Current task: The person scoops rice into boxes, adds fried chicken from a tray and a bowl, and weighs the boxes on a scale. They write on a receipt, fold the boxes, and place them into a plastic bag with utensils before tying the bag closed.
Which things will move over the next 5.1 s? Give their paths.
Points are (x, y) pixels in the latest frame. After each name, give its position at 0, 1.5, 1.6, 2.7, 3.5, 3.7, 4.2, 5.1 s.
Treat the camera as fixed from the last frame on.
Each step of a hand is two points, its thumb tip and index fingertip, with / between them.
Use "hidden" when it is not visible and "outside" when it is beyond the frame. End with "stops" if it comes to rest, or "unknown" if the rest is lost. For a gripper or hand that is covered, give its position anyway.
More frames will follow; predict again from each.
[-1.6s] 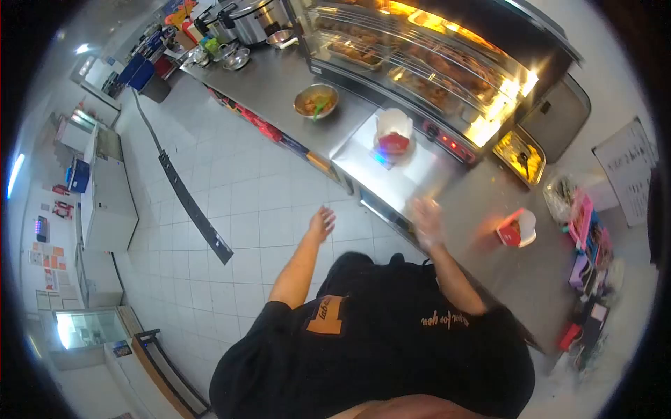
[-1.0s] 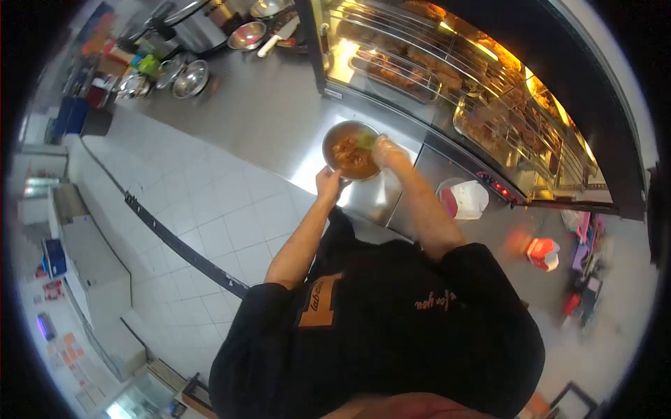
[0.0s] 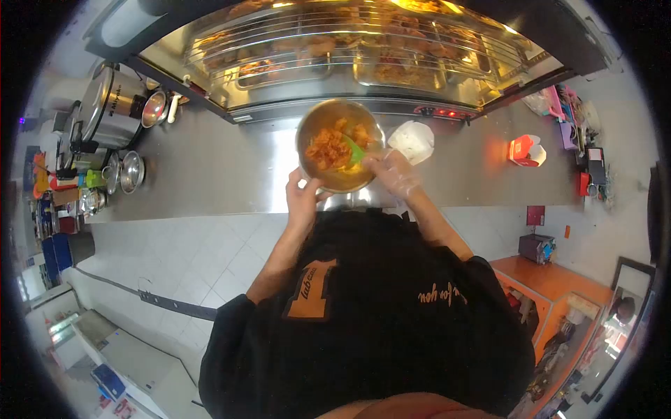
steel mixing bowl: (339, 145) (346, 143) (342, 140) (354, 140) (363, 129) (370, 134) (396, 142) (389, 132)
green plastic spoon: (356, 153) (373, 137) (365, 140) (424, 143) (371, 145) (357, 143) (437, 134) (548, 158)
left hand: (319, 179)/(317, 169) (325, 167)/(318, 171) (326, 165)/(319, 169) (333, 161)/(329, 163) (335, 147)/(327, 151) (352, 157)/(346, 156) (348, 168)/(349, 159) (328, 165)/(319, 158)
right hand: (366, 161)/(363, 159) (384, 153)/(390, 156) (376, 156)/(380, 158) (433, 163)/(437, 158) (392, 160)/(395, 155) (373, 160)/(375, 161) (459, 157)/(453, 160) (547, 168)/(544, 171)

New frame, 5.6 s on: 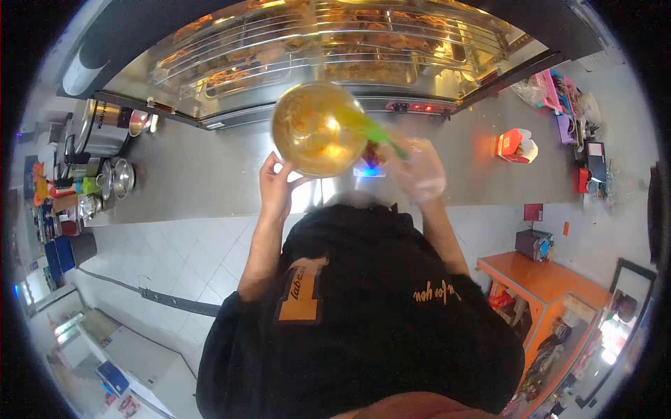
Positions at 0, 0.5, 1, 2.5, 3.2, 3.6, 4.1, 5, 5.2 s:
steel mixing bowl: (319, 129) (306, 124) (319, 113) (299, 158) (143, 164) (124, 126) (135, 120) stops
green plastic spoon: (372, 132) (304, 136) (339, 117) (340, 154) (136, 111) stops
red paper food box: (373, 153) (373, 153) (373, 153) (373, 153) (373, 153) (373, 153) (373, 153) (387, 138) (427, 134)
left hand: (293, 161)/(293, 155) (275, 144)/(278, 136) (284, 139)/(290, 125) (283, 188)/(284, 182) (152, 172)/(153, 173) (126, 136)/(128, 138) (137, 157)/(140, 159) (364, 138)/(357, 138) (405, 130)/(405, 133)
right hand: (389, 144)/(389, 137) (337, 147)/(343, 143) (366, 145)/(367, 135) (365, 170)/(361, 144) (251, 183)/(254, 165) (263, 185)/(273, 170) (288, 195)/(301, 188) (460, 272)/(463, 262) (474, 252)/(476, 243)

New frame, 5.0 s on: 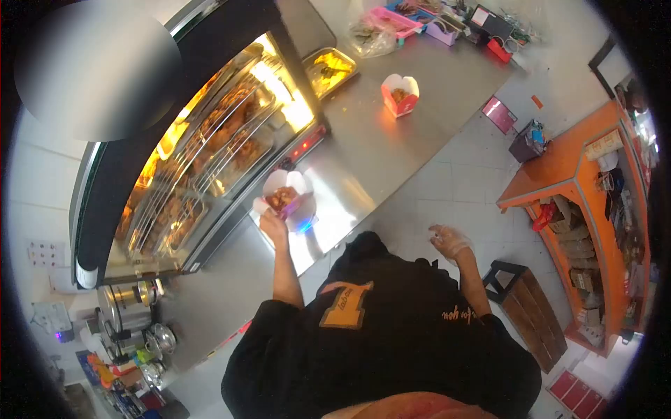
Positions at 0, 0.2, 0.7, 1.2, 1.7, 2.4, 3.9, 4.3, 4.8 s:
red paper food box: (283, 196) (297, 170) (380, 101) (416, 76) stops
white paper receipt: (87, 275) (87, 275) (87, 275) (87, 275) (87, 275) (87, 275) (482, 63) (462, 53) (460, 52)
left hand: (267, 210)/(269, 213) (278, 183)/(286, 184) (368, 104)/(373, 110) (408, 73)/(406, 79) (336, 143)/(338, 146) (267, 192)/(288, 197) (485, 77)/(477, 61) (470, 64)/(459, 54) (468, 62)/(457, 53)
right hand: (433, 240)/(433, 229) (433, 212)/(431, 203) (451, 154)/(451, 149) (449, 110)/(443, 106) (319, 113)/(318, 114) (296, 201)/(284, 202) (490, 42)/(490, 43) (472, 33)/(472, 31) (478, 37)/(479, 37)

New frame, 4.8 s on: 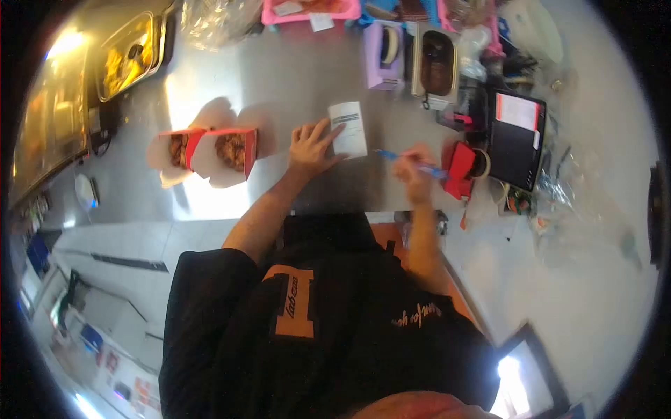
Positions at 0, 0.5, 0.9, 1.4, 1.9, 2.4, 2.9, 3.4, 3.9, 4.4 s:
red paper food box: (228, 154) (228, 154) (228, 154) (228, 154) (228, 154) (255, 176) (257, 168) (277, 178) stops
blue pen: (413, 163) (356, 165) (358, 160) (374, 160) (351, 129) stops
left hand: (345, 155)/(344, 126) (344, 155)/(343, 127) (345, 155)/(344, 128) (345, 156)/(343, 127) (290, 192)/(267, 176) (243, 203)/(241, 177) (250, 177)/(243, 146) (258, 174)/(253, 166) (260, 184)/(258, 182) (258, 182)/(253, 170)
right hand: (403, 156)/(406, 159) (353, 156)/(355, 162) (358, 151)/(360, 156) (371, 149)/(370, 154) (290, 163)/(291, 125) (275, 199)/(275, 176) (266, 171)/(267, 145) (280, 196)/(287, 183) (276, 183)/(290, 175) (288, 167)/(295, 157)

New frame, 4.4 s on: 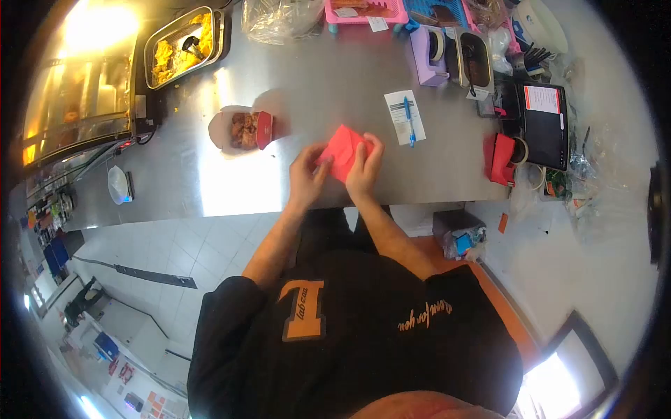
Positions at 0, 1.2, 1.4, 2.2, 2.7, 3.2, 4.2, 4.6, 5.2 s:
red paper food box: (244, 130) (235, 132) (235, 131) (253, 147) (256, 145) (253, 144) (310, 130) stops
white paper receipt: (405, 117) (405, 117) (405, 117) (405, 117) (405, 117) (405, 117) (405, 113) (390, 115) (361, 144)
left hand: (333, 157)/(327, 146) (240, 163)/(223, 131) (230, 138)/(202, 121) (236, 143)/(237, 140) (244, 148)/(243, 144) (233, 141)/(234, 131) (299, 142)/(280, 134) (387, 158)/(385, 152) (382, 165)/(363, 147)
right hand: (361, 145)/(366, 137) (254, 162)/(243, 137) (248, 133)/(247, 107) (258, 153)/(266, 139) (260, 138)/(265, 131) (253, 145)/(264, 125) (390, 151)/(396, 129) (409, 166)/(412, 155) (528, 175)/(522, 178)

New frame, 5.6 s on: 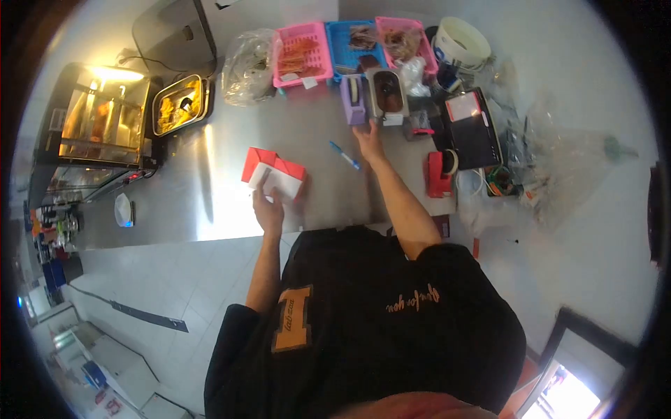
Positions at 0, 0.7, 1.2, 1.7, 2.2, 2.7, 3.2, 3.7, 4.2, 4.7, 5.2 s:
red paper food box: (258, 163) (258, 163) (258, 163) (258, 163) (258, 163) (258, 163) (269, 156) (289, 122) (302, 108) stops
red paper food box: (290, 175) (290, 175) (290, 175) (290, 175) (290, 175) (290, 175) (285, 185) (291, 155) (300, 138) stops
white paper receipt: (275, 182) (261, 172) (263, 178) (264, 174) (265, 173) (264, 174) (272, 170) (286, 137) (297, 120) stops
clear plastic bag: hidden hidden hidden hidden hidden hidden hidden hidden (513, 116) (507, 97) (573, 63)
left hand: (274, 189)/(265, 176) (269, 180)/(249, 170) (273, 179)/(253, 172) (274, 180)/(238, 166) (282, 186)/(236, 167) (285, 191)/(237, 167) (275, 196)/(251, 147) (284, 130)/(280, 120) (271, 148)/(262, 137) (306, 195)/(295, 185) (504, 139)/(496, 121)
right hand: (356, 127)/(366, 124) (347, 132)/(352, 136) (247, 166)/(257, 155) (340, 118)/(357, 110) (355, 124)/(355, 124) (294, 188)/(309, 187) (300, 190)/(302, 153) (297, 170)/(306, 134) (480, 94)/(485, 95) (508, 82)/(512, 91) (602, 86)/(607, 66)

